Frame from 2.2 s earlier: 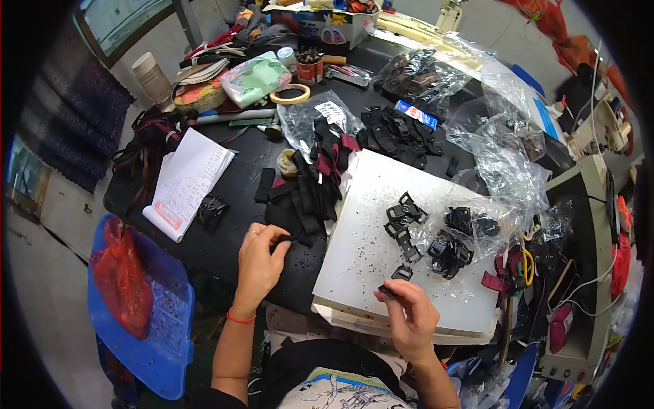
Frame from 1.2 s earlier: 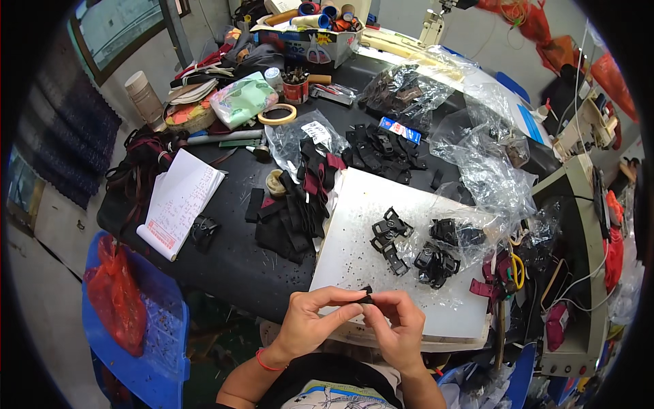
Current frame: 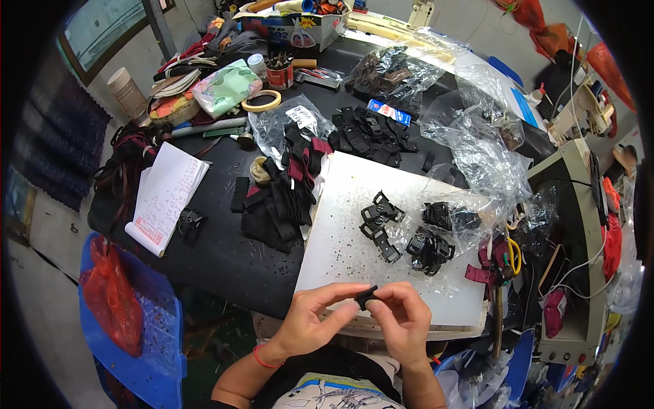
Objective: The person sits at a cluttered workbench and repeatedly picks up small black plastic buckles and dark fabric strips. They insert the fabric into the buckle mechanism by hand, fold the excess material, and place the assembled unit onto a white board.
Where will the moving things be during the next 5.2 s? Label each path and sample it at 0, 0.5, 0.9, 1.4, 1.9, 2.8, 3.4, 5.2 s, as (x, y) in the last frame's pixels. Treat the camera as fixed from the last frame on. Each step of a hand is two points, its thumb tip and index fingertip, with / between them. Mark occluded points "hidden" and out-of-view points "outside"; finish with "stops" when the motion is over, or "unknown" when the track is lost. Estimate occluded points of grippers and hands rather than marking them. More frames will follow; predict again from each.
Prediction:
black fabric strip: (366, 296) (365, 285) (355, 294) (349, 293) (357, 290) hidden hidden hidden
black plastic buckle: hidden hidden hidden hidden hidden hidden (385, 303) (348, 295)
bunch of black plastic buckles: (381, 220) (381, 220) (381, 220) (381, 220) (381, 220) (378, 225) (406, 251) (421, 249)
left hand: (358, 304)/(366, 286) (347, 293)/(354, 276) (359, 306)/(362, 296) (353, 297)/(354, 290) (347, 304)/(352, 280) (348, 283)/(351, 265) (376, 287)/(373, 268) (345, 283)/(336, 306)
right hand: (366, 302)/(375, 292) (360, 309)/(362, 302) (367, 295)/(364, 284) (357, 289)/(360, 287) (371, 291)/(376, 288) (377, 214)/(378, 193) (430, 237)/(437, 237) (365, 312)/(373, 292)

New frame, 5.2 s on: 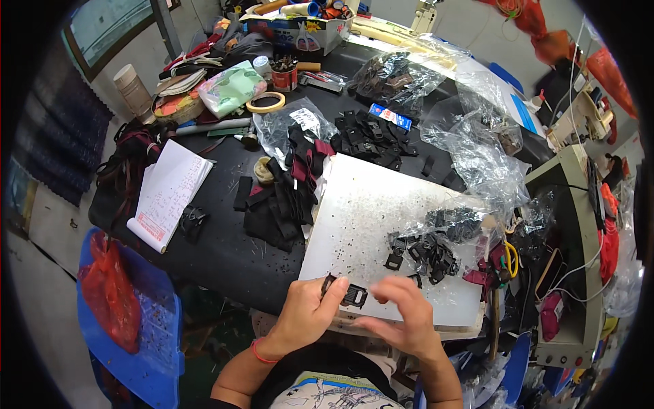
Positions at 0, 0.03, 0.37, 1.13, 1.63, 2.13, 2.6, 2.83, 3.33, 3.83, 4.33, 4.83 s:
black fabric strip: (243, 193) (243, 193) (243, 193) (243, 193) (243, 193) (243, 193) (235, 197) (282, 221) (354, 276) (359, 278) (359, 292) (357, 294)
black plastic buckle: (347, 293) (346, 294) (344, 292) (331, 296) (325, 307) (324, 292) (366, 278) (355, 290) (354, 289) (360, 287) (356, 302) (355, 300)
left hand: (344, 282)/(335, 304) (344, 281)/(334, 305) (340, 280)/(338, 304) (314, 295)/(325, 299) (314, 300)/(322, 307) (295, 258)/(305, 266) (232, 180)/(222, 186) (277, 224)/(263, 219) (338, 280)/(346, 270) (343, 294)/(346, 272) (357, 316)/(361, 278) (352, 309)/(361, 277)
right hand: (364, 310)/(372, 291) (363, 312)/(370, 293) (359, 308)/(363, 287) (342, 301)/(342, 287) (340, 314)/(339, 301) (344, 301)/(344, 289) (353, 297)/(359, 285) (353, 297)/(359, 285) (357, 292)/(362, 281) (363, 293)/(380, 275) (363, 308)/(372, 292) (358, 301)/(368, 283)

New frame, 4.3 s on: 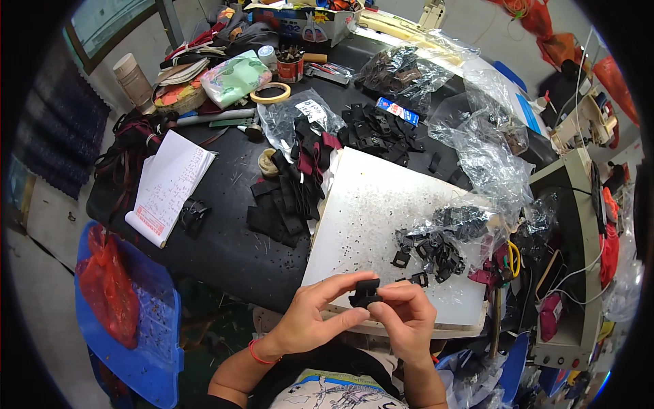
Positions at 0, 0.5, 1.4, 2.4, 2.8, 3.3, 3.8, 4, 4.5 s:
black fabric strip: (366, 289) (364, 292) (357, 283) (356, 279) (351, 280) hidden hidden hidden hidden
pile of black and maroon fabric strips: (294, 185) (294, 185) (294, 185) (294, 185) (294, 185) (304, 164) (283, 193) (286, 216) (285, 217)
left hand: (365, 315)/(369, 276) (359, 307)/(369, 275) (361, 293)/(366, 283) (346, 286)/(349, 264) (342, 287)/(350, 267) (310, 242)/(285, 168) (301, 257)/(262, 197) (300, 264)/(270, 203) (372, 291)/(373, 259)
right hand: (370, 307)/(380, 291) (365, 299)/(375, 281) (372, 290)/(371, 279) (366, 278)/(375, 282) (364, 271)/(374, 274) (311, 147)/(324, 129) (271, 212)/(275, 198) (301, 217)/(305, 196) (407, 288)/(420, 267)

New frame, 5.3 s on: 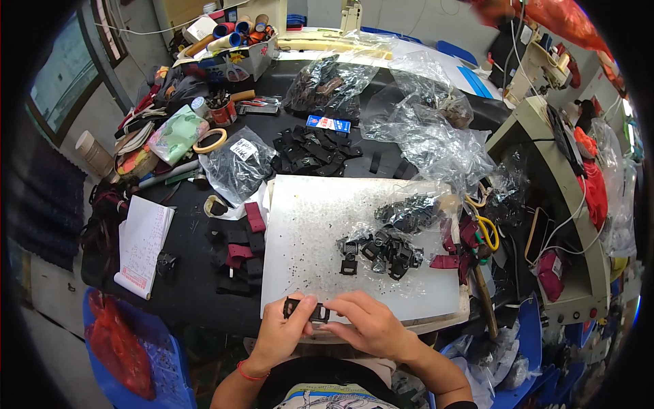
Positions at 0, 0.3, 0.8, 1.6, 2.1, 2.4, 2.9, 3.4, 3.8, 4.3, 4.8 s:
black plastic buckle: (308, 311) (312, 298) (311, 314) (336, 293) (317, 297) (324, 293) (324, 290) (324, 286) (321, 287) (325, 306) (322, 302)
black fabric strip: hidden hidden hidden hidden (306, 282) (326, 283) (322, 284) (325, 278) (324, 282) (322, 297) (321, 295)
left hand: (310, 297)/(314, 316) (313, 294)/(322, 294) (304, 307)/(314, 317) (209, 218)/(203, 217) (295, 280)/(298, 267) (308, 289)/(315, 280) (319, 298)/(319, 276) (314, 292)/(316, 273) (313, 296)/(314, 274) (311, 311)/(319, 288) (313, 309)/(319, 283)
right hand: (329, 323)/(328, 304) (326, 316)/(331, 301) (324, 317)/(320, 306) (328, 307)/(333, 296) (324, 301)/(324, 289) (330, 297)/(330, 288) (330, 295)/(329, 283) (331, 294)/(329, 284) (330, 293)/(349, 265) (327, 312)/(333, 293) (325, 305)/(328, 293)

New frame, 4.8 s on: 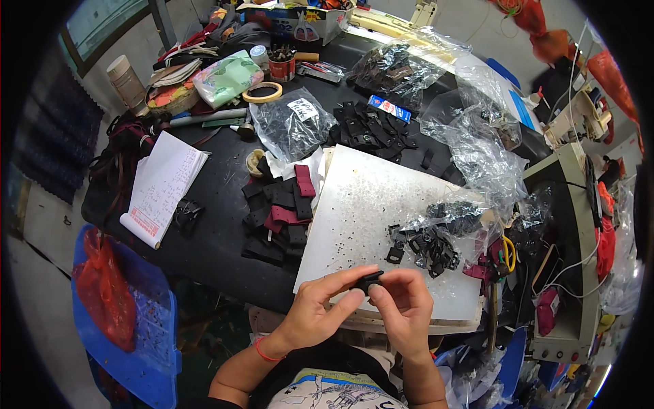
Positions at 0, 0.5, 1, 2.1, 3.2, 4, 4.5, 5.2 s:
black fabric strip: (369, 279) (368, 268) (354, 282) (355, 280) hidden hidden hidden hidden
black plastic buckle: (395, 254) (395, 254) (395, 254) (395, 254) (357, 279) (349, 268) (340, 296) (365, 262)
left hand: (359, 292)/(370, 266) (347, 280)/(351, 259) (358, 291)/(359, 281) (339, 290)/(350, 270) (357, 268)/(356, 279) (346, 265)/(358, 256) (331, 292)/(333, 296) (250, 187)/(236, 189)
right hand: (370, 291)/(376, 278) (363, 298)/(360, 283) (363, 280)/(364, 273) (371, 280)/(373, 273) (373, 282)/(379, 272) (359, 288)/(364, 278) (352, 302)/(347, 284) (350, 296)/(358, 285)

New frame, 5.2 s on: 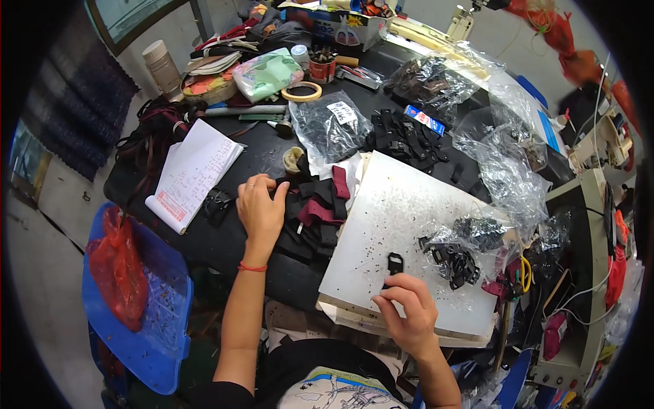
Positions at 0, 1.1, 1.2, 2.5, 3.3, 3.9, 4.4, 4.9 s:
black plastic buckle: (394, 268) (383, 281) (382, 281) hidden hidden hidden hidden hidden
black fabric strip: (276, 190) (378, 275) (378, 274) (390, 293) (381, 282) (384, 289) (379, 291) (428, 173)
left hand: (285, 184)/(270, 184) (375, 288)/(377, 271) (373, 288)/(376, 271) (381, 295)/(382, 257) (385, 291)/(387, 289) (374, 304)/(381, 275) (368, 298)/(379, 281) (368, 271)/(365, 243)
right hand: (375, 299)/(384, 290) (381, 286)/(391, 271) (381, 286)/(393, 270) (395, 299)/(403, 289) (392, 281)/(392, 279) (396, 277)/(400, 280) (391, 287)/(398, 291) (437, 242)/(441, 239)

